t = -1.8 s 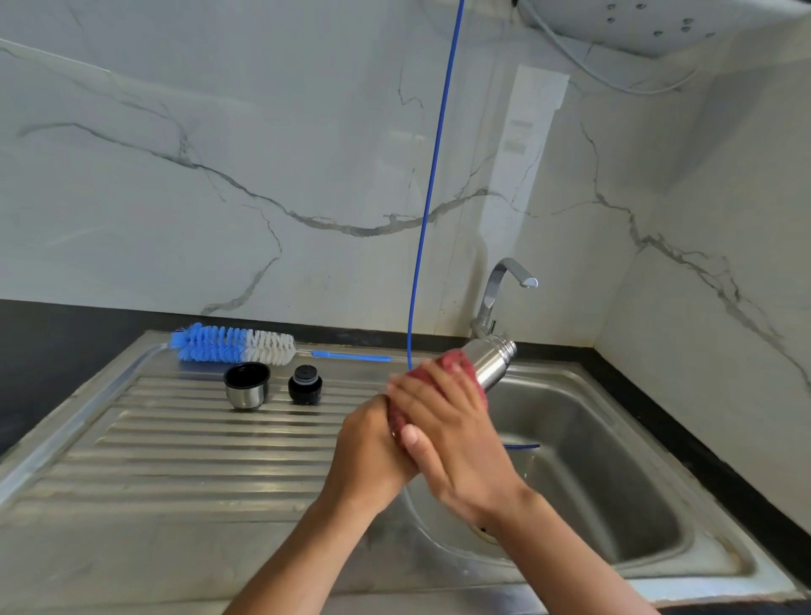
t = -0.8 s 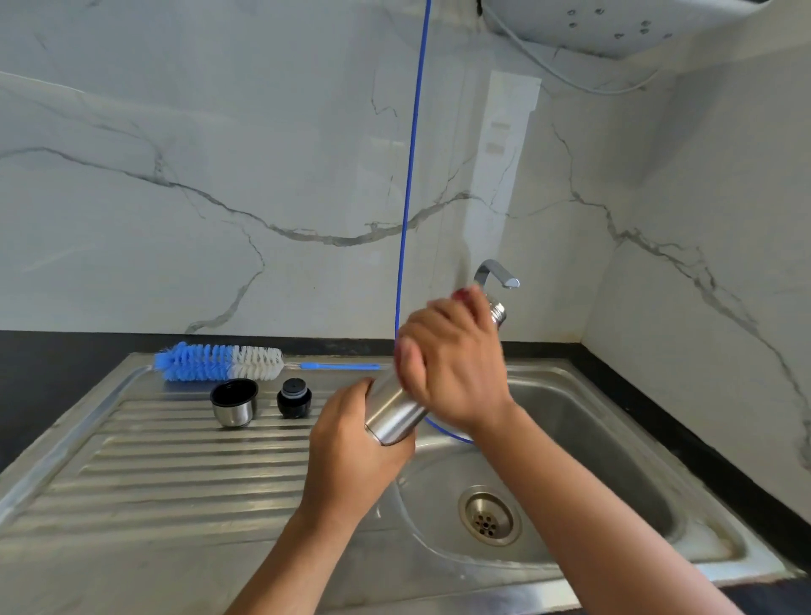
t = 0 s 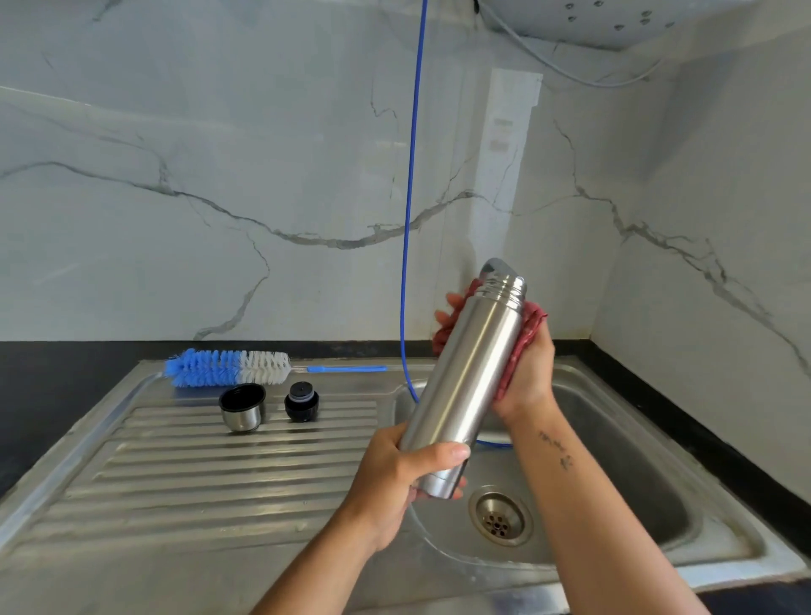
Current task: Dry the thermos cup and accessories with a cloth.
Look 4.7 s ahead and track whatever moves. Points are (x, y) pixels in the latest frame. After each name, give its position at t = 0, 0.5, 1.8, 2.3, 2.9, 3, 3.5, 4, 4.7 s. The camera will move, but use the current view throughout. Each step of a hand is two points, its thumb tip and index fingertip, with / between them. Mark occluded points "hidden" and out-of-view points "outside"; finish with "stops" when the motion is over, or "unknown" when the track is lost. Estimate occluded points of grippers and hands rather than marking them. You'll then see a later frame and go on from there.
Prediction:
stainless steel thermos flask: (466, 383) (407, 369) (363, 356) (385, 359) (435, 374) (430, 377) (439, 385) (434, 380) (415, 393)
red checked cloth: (517, 340) (426, 359) (433, 431) (434, 442) (505, 338) (505, 324) (503, 374) (502, 385) (492, 372)
left hand: (466, 459)/(462, 444) (427, 424)/(422, 421) (430, 417)/(410, 399) (438, 429)/(412, 406) (437, 455)/(417, 416) (431, 455)/(415, 414) (425, 457)/(407, 385) (402, 379)/(380, 378) (361, 384)/(368, 403)
right hand: (523, 307)/(472, 297) (413, 355)/(434, 333) (446, 392)/(415, 401) (453, 409)/(420, 411) (539, 314)/(497, 302) (530, 305)/(498, 294) (516, 328)/(480, 326) (508, 339)/(490, 342) (525, 337)/(497, 343)

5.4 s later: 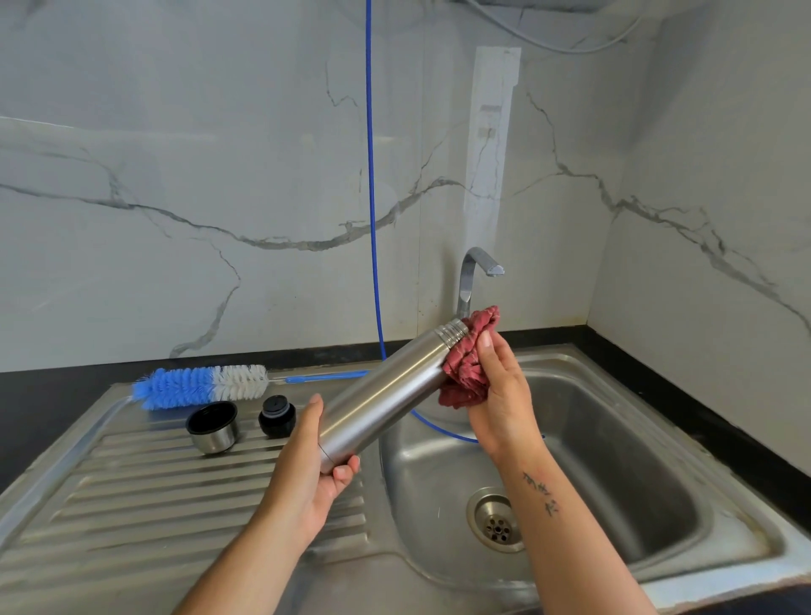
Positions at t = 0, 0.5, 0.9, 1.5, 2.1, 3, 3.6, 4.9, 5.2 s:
stainless steel thermos flask: (390, 393) (398, 405) (404, 408) (421, 391) (425, 400) (428, 403) (429, 403) (344, 334) (341, 339)
red checked cloth: (469, 360) (480, 375) (489, 380) (503, 386) (505, 387) (509, 387) (507, 386) (408, 414) (403, 421)
left hand: (326, 397)/(343, 420) (343, 397)/(349, 417) (357, 396)/(363, 409) (357, 400)/(363, 384) (366, 404)/(384, 409) (381, 439)/(382, 416) (400, 455)/(382, 394) (384, 415)/(353, 385) (382, 423)/(349, 387)
right hand: (480, 333)/(468, 328) (465, 337)/(451, 340) (473, 342)/(461, 344) (496, 339)/(481, 339) (495, 342)/(481, 343) (501, 341)/(485, 343) (495, 340)/(482, 344) (414, 381)/(366, 383) (403, 377)/(370, 376)

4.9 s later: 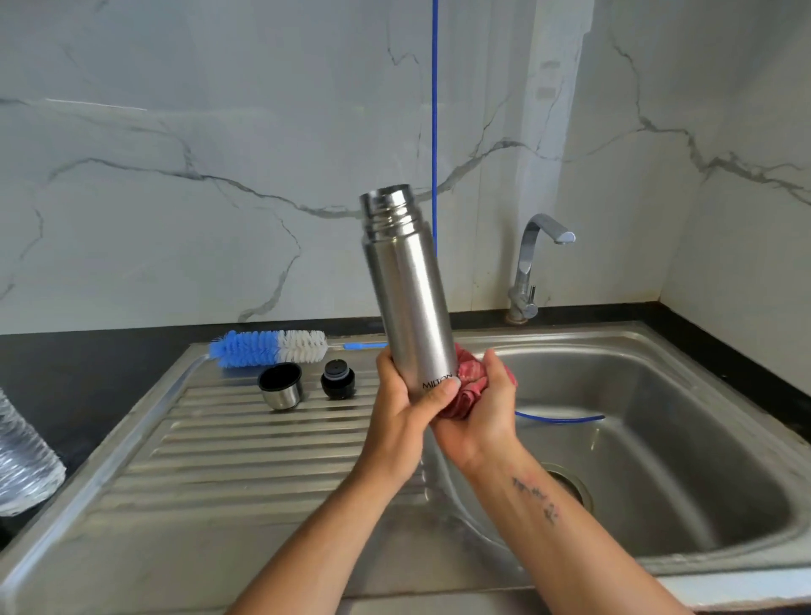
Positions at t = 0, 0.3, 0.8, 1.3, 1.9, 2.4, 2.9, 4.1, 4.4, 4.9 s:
stainless steel thermos flask: (411, 298) (408, 303) (247, 356) (127, 454) stops
red checked cloth: (470, 383) (464, 389) (410, 410) (397, 436) (400, 433) (406, 428) (411, 415) (444, 362) (457, 385) (439, 357)
small steel cup with black lining: (280, 385) (280, 385) (280, 385) (280, 385) (280, 385) (280, 385) (284, 391) (420, 387) (429, 376) (410, 366)
left hand: (447, 381)/(415, 351) (445, 389)/(412, 353) (329, 424)/(279, 394) (202, 524)/(140, 485) (211, 526)/(137, 498) (273, 485)/(243, 487) (295, 369)/(278, 367) (437, 379)/(431, 368) (439, 378)/(412, 345) (426, 368)/(408, 353)
right hand: (477, 350)/(427, 350) (465, 345)/(430, 344) (407, 376)/(383, 379) (397, 399)/(383, 403) (402, 397)/(390, 400) (406, 392)/(391, 396) (406, 393)/(402, 390) (430, 343)/(409, 353) (460, 343)/(421, 365) (422, 360)/(423, 322)

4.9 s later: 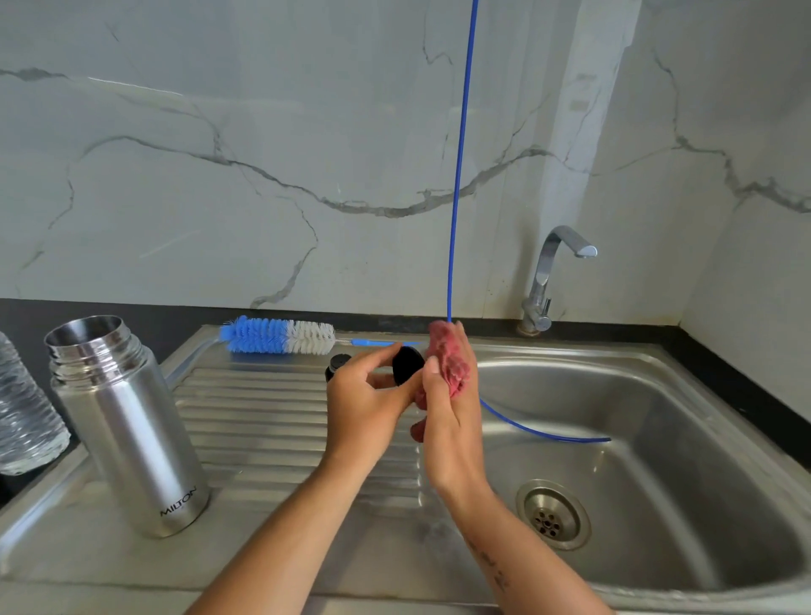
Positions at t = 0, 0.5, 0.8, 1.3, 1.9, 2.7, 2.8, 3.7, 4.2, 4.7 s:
red checked cloth: (446, 360) (464, 388) (459, 364) (438, 368) (465, 397) (441, 416) (440, 415) (437, 395) (446, 396) (450, 386)
small steel cup with black lining: (416, 366) (433, 370) (427, 379) (404, 365) (438, 372) (427, 370) (430, 368) (406, 392) (413, 396) (414, 388)
left hand: (432, 370)/(415, 354) (437, 388)/(414, 345) (438, 391)/(421, 353) (426, 382)/(410, 347) (441, 402)/(424, 349) (443, 399)/(416, 338) (442, 397)/(419, 343) (405, 354)/(410, 368) (410, 354)/(412, 390) (417, 360)/(430, 375)
right hand: (429, 362)/(433, 323) (467, 354)/(428, 360) (469, 354)/(427, 359) (426, 373)/(407, 347) (469, 363)/(429, 371) (447, 356)/(411, 361) (446, 359)/(408, 363) (422, 360)/(411, 401) (429, 366)/(426, 403) (437, 363)/(436, 397)

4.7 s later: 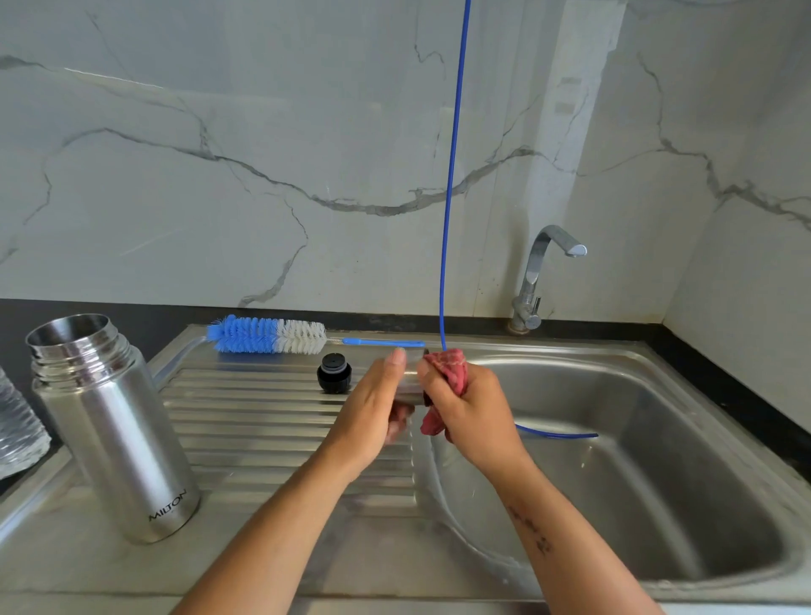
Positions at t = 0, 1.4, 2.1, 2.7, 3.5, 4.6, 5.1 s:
red checked cloth: (445, 384) (458, 387) (471, 401) (466, 411) (456, 397) (460, 398) (488, 362)
small steel cup with black lining: (409, 387) (423, 379) (437, 391) (432, 409) (295, 396) hidden (266, 408)
black thermos stopper: (335, 373) (335, 373) (335, 373) (335, 373) (335, 373) (340, 377) (387, 361)
left hand: (412, 359)/(424, 373) (439, 401)/(430, 358) (432, 418)/(438, 363) (424, 441)/(439, 379) (325, 423)/(300, 405) (349, 367)/(336, 368) (388, 353)/(381, 352)
right hand: (432, 361)/(431, 396) (445, 355)/(442, 389) (452, 359)/(442, 380) (445, 374)/(437, 394) (466, 357)/(455, 369) (472, 359)/(463, 374) (508, 331)/(468, 343)

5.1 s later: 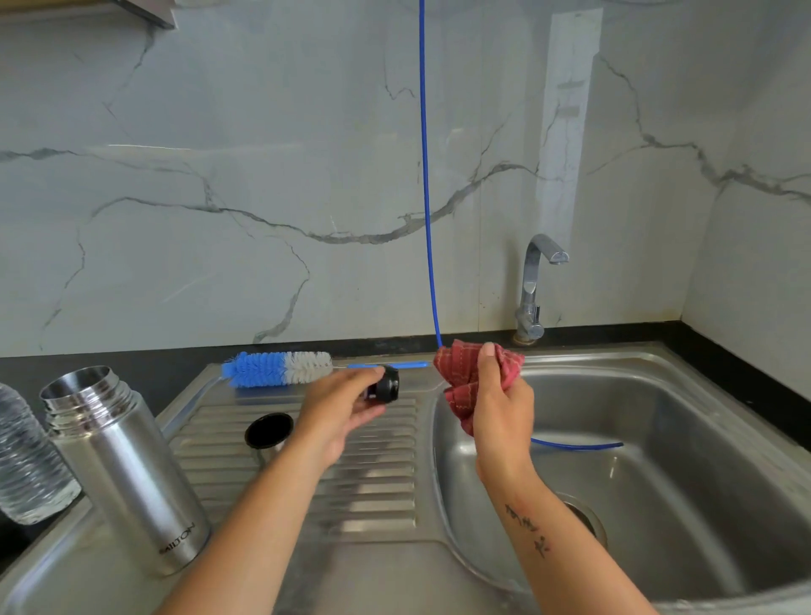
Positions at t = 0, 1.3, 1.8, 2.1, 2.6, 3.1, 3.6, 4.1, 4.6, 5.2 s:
red checked cloth: (471, 378) (430, 404) (441, 398) (441, 398) (458, 384) (441, 401) (435, 408) (430, 409) (441, 405) (443, 414)
black thermos stopper: (383, 384) (390, 392) (401, 399) (407, 402) (385, 385) (407, 395) (396, 400) (392, 399) (336, 397) (353, 412)
left hand: (380, 376)/(377, 376) (411, 397)/(389, 370) (424, 409)/(407, 384) (425, 414)/(410, 385) (392, 384)/(393, 375) (426, 406)/(411, 378) (420, 414)/(408, 382) (417, 409)/(398, 379) (356, 392)/(335, 386) (358, 426)/(345, 383)
right hand: (488, 345)/(451, 360) (426, 376)/(412, 403) (437, 375)/(425, 416) (435, 369)/(420, 397) (465, 353)/(437, 358) (434, 374)/(416, 401) (433, 381)/(417, 407) (430, 381)/(412, 399) (451, 371)/(433, 384) (432, 407)/(435, 399)

